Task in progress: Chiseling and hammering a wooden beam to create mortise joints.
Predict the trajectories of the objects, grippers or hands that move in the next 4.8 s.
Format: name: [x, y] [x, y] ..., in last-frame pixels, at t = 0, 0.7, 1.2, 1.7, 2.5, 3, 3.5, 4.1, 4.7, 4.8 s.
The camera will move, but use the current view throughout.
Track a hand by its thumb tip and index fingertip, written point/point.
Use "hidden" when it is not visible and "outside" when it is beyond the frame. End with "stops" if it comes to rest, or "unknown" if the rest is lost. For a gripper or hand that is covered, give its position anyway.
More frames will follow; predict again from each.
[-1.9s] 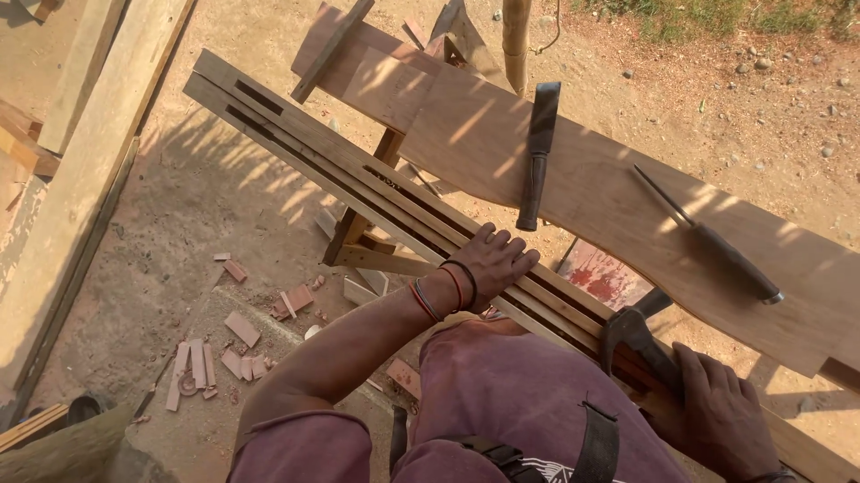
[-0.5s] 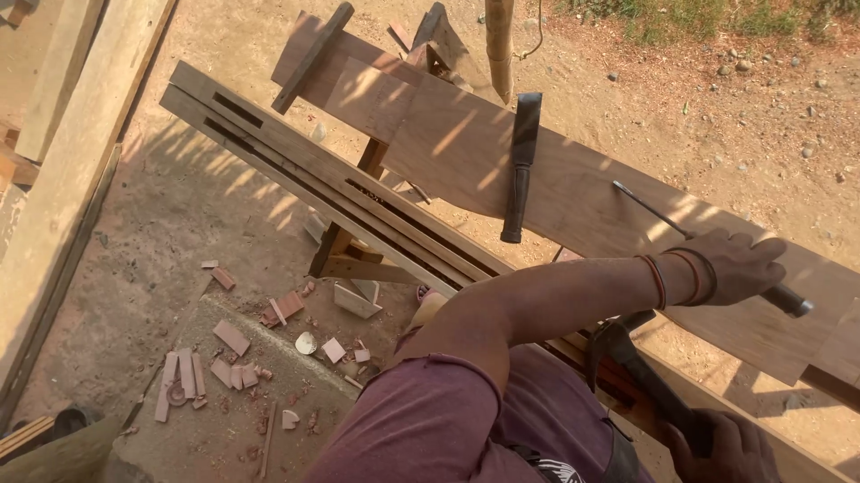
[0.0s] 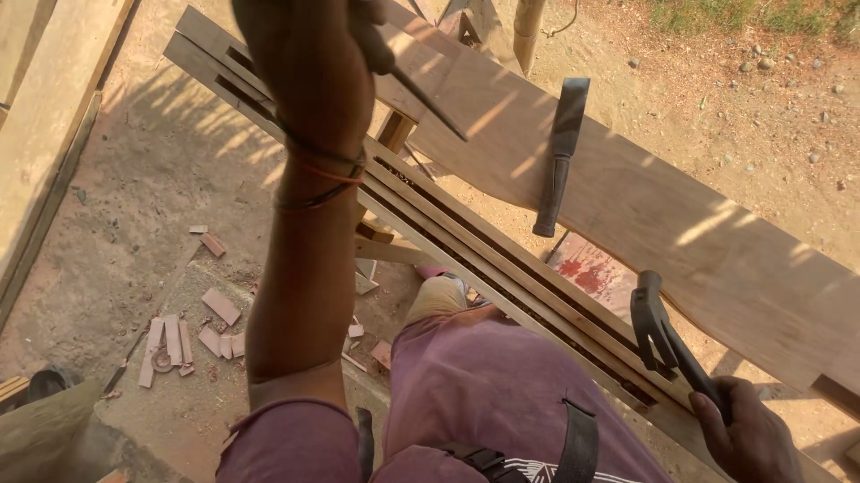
black claw hammer: [680, 357] [555, 175] [538, 140] [511, 141] [493, 139] [446, 116] [342, 78] [318, 93] [338, 97] [330, 90]
narrow chisel with metal-capped handle: [376, 51] [245, 117] [246, 125] [239, 138] [245, 138] [261, 166] [305, 146] [272, 159] [286, 173] [293, 166]
left hand: outside [253, 89]/[267, 113] [262, 98]/[272, 123] [257, 111]/[263, 131] [264, 111]/[268, 130] [278, 129]/[286, 150] [316, 118]/[319, 140] [286, 119]/[295, 125] [293, 137]/[308, 156] [306, 134]/[315, 148]
right hand: [697, 399]/[722, 391] [564, 236]/[580, 226] [556, 201]/[566, 187] [535, 194]/[540, 174] [519, 190]/[523, 169] [493, 173]/[504, 151] [424, 136]/[433, 85] [398, 153]/[408, 87] [424, 144]/[422, 89] [419, 146]/[416, 86]

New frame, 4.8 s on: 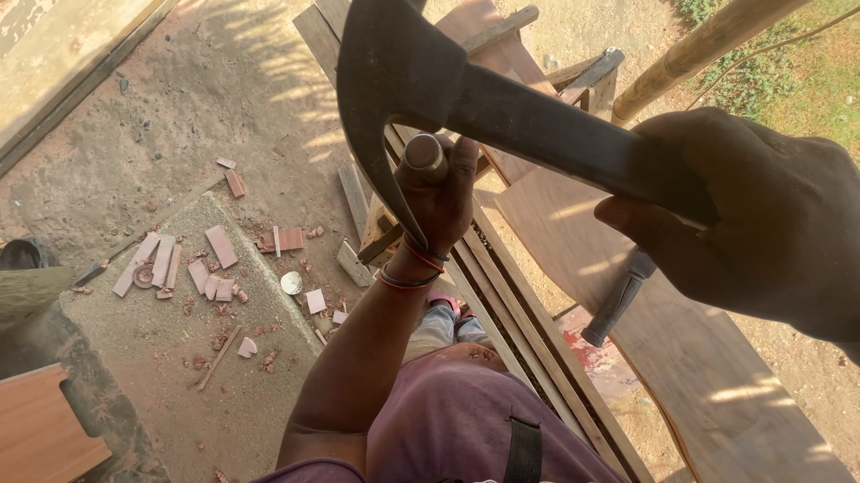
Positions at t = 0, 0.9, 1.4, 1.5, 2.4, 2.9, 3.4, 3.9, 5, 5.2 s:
black claw hammer: [537, 125] [612, 128] [598, 140] [600, 138] [597, 141] [588, 124] [510, 165] [548, 59] [523, 161] [537, 142]
narrow chisel with metal-capped handle: [427, 162] [379, 117] [390, 107] [390, 108] [389, 113] [405, 123] [420, 139] [432, 152] [436, 173] [437, 176]
left hand: [464, 141]/[459, 155] [415, 98]/[406, 107] [421, 88]/[419, 105] [423, 87]/[419, 108] [416, 87]/[416, 102] [442, 109]/[438, 115] [472, 142]/[466, 155] [473, 138]/[465, 147] [483, 153]/[475, 144] [487, 159]/[480, 151]
right hand: [607, 221]/[634, 163] [656, 218]/[689, 174] [644, 226]/[670, 185] [645, 225]/[674, 184] [639, 223]/[670, 183] [636, 208]/[666, 168] [578, 221]/[609, 174] [599, 202]/[645, 127] [603, 256]/[632, 198] [607, 250]/[658, 171]

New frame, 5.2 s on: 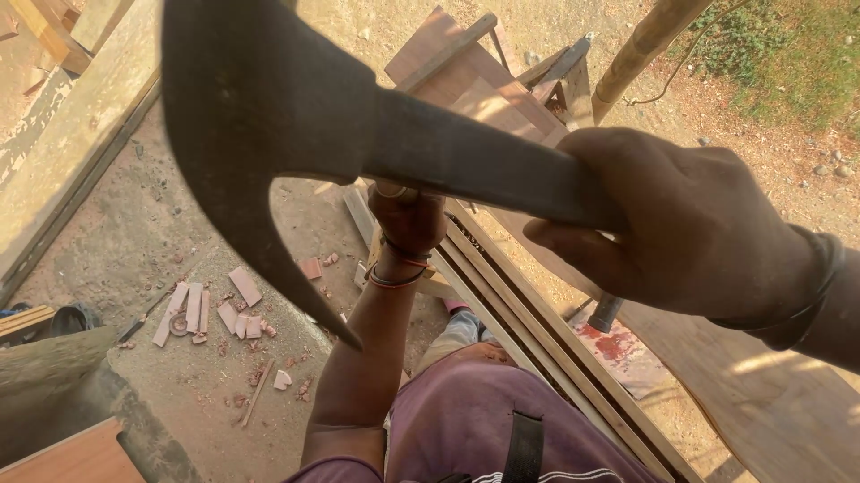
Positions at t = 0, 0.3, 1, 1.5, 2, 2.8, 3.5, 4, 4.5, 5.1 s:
black claw hammer: [450, 150] [471, 186] [461, 184] [471, 187] [473, 193] [498, 169] [590, 132] [578, 144] [578, 144] [535, 127]
narrow chisel with metal-capped handle: [395, 193] hidden hidden hidden hidden [413, 179] [359, 131] [352, 125] [351, 130] [370, 141]
left hand: [438, 169]/[432, 162] [436, 174]/[428, 184] [436, 174]/[430, 173] [440, 173]/[434, 180] [439, 175]/[435, 181] [424, 159]/[427, 165] [313, 100]/[365, 121] [341, 110]/[366, 123] [339, 112]/[366, 123] [400, 125]/[389, 131]
right hand: [538, 238]/[566, 156] [538, 246]/[562, 206] [536, 250]/[559, 201] [538, 249]/[559, 204] [528, 251]/[551, 208] [552, 243]/[573, 214] [621, 222]/[640, 184] [615, 228]/[631, 192] [615, 226]/[630, 190] [581, 208]/[597, 175]

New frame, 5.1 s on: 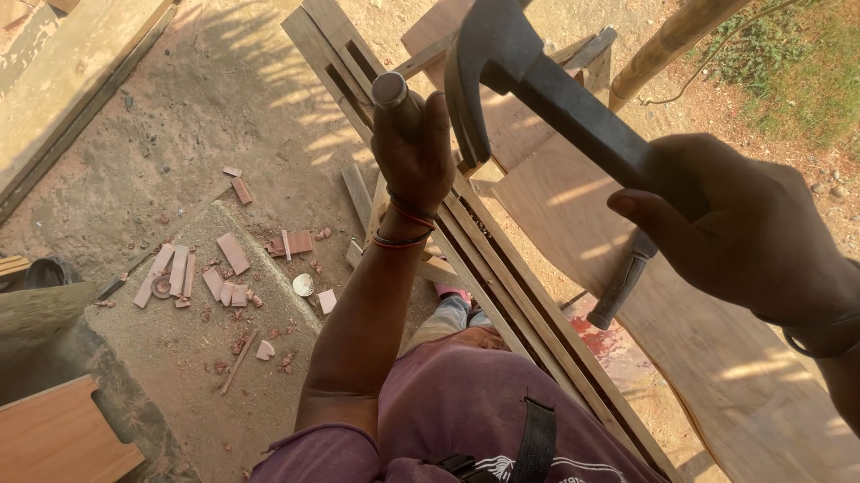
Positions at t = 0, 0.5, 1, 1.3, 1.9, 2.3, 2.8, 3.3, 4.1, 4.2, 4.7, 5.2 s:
black claw hammer: [585, 118] [479, 135] [612, 31] [502, 167] [505, 168] [509, 157] [504, 141] [499, 162] [624, 165] [629, 158] [648, 156] [655, 158]
narrow chisel with metal-capped handle: [403, 114] [418, 147] [420, 146] hidden hidden hidden hidden hidden [404, 144] [404, 139] [395, 119] [401, 114]
left hand: [437, 100]/[424, 105] [448, 120]/[439, 116] [455, 124]/[447, 134] [462, 135]/[461, 144] [461, 134]/[454, 144] [455, 146]/[458, 146] [454, 150]/[455, 147] [463, 149]/[468, 153] [381, 82]/[393, 96] [360, 85]/[386, 100] [358, 84]/[392, 94] [379, 81]/[404, 97]
right hand: [622, 209]/[642, 176] [553, 184]/[579, 132] [604, 156]/[662, 60] [552, 229]/[580, 187] [561, 233]/[584, 198] [574, 230]/[616, 165] [567, 241]/[596, 183] [562, 241]/[584, 191] [655, 243]/[671, 215] [655, 247]/[672, 218] [664, 239]/[679, 209] [669, 241]/[681, 208]

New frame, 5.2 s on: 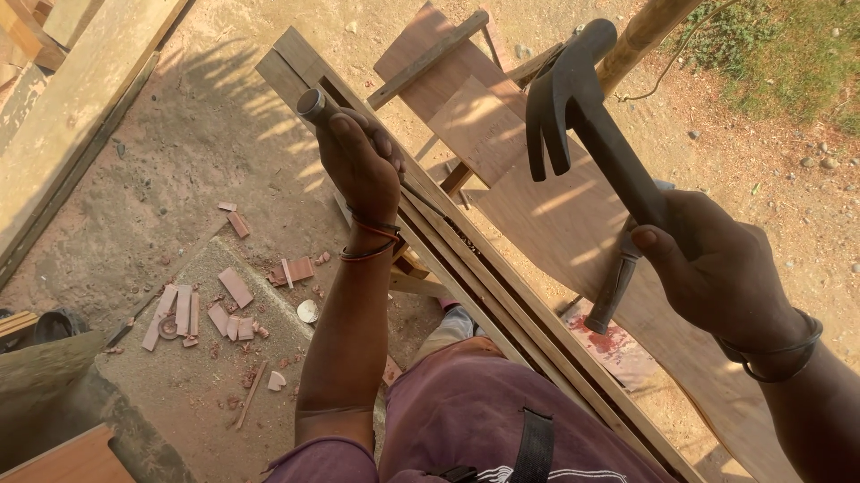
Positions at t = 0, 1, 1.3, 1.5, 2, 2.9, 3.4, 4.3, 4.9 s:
black claw hammer: [613, 156] [599, 158] [595, 162] [592, 165] [568, 167] [446, 181] [420, 81] [477, 204] [480, 210]
narrow chisel with metal-capped handle: [363, 141] [357, 137] [362, 132] [346, 153] [346, 165] [377, 161] [393, 159] hidden hidden
left hand: [336, 114]/[365, 124] [342, 117]/[361, 120] [341, 116]/[372, 119] [293, 122]/[336, 125] [326, 136]/[338, 132] [425, 155]/[424, 150] [422, 149]/[419, 147] [430, 175]/[432, 173] [437, 177]/[433, 172]
right hand: [636, 235]/[644, 202] [626, 238]/[637, 204] [621, 240]/[634, 208] [618, 240]/[631, 212] [600, 243]/[614, 214] [517, 247]/[535, 192] [536, 232]/[578, 132] [541, 267]/[550, 217] [539, 278]/[542, 219]

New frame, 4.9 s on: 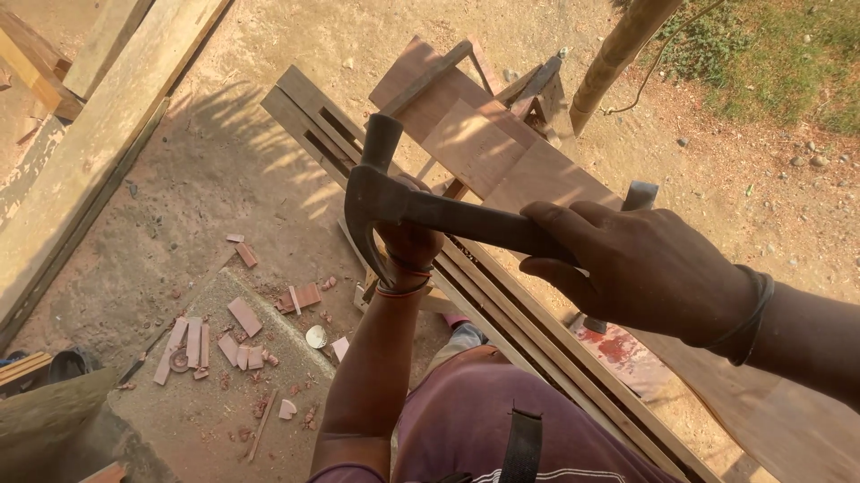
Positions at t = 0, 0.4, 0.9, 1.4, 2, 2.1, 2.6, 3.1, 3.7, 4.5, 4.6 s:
black claw hammer: [464, 219] [471, 220] [464, 217] [468, 215] [522, 213] [540, 222] [572, 281] [535, 303] stops
narrow chisel with metal-capped handle: hidden hidden hidden hidden [393, 203] [371, 157] [345, 163] [350, 151] [348, 148] [344, 164] [342, 168]
left hand: [426, 194]/[421, 190] [434, 193]/[422, 181] [426, 193]/[417, 183] [418, 189]/[423, 189] [409, 195]/[417, 182] [369, 152]/[390, 154] [284, 131]/[333, 132] [316, 128]/[351, 139] [320, 128]/[356, 141] [313, 140]/[347, 148] [311, 144]/[345, 154]
right hand: [525, 278]/[523, 222] [531, 276]/[532, 216] [529, 279]/[528, 215] [529, 274]/[529, 212] [561, 279]/[571, 242] [577, 284]/[585, 245] [593, 333]/[598, 314] [563, 357]/[573, 322] stops

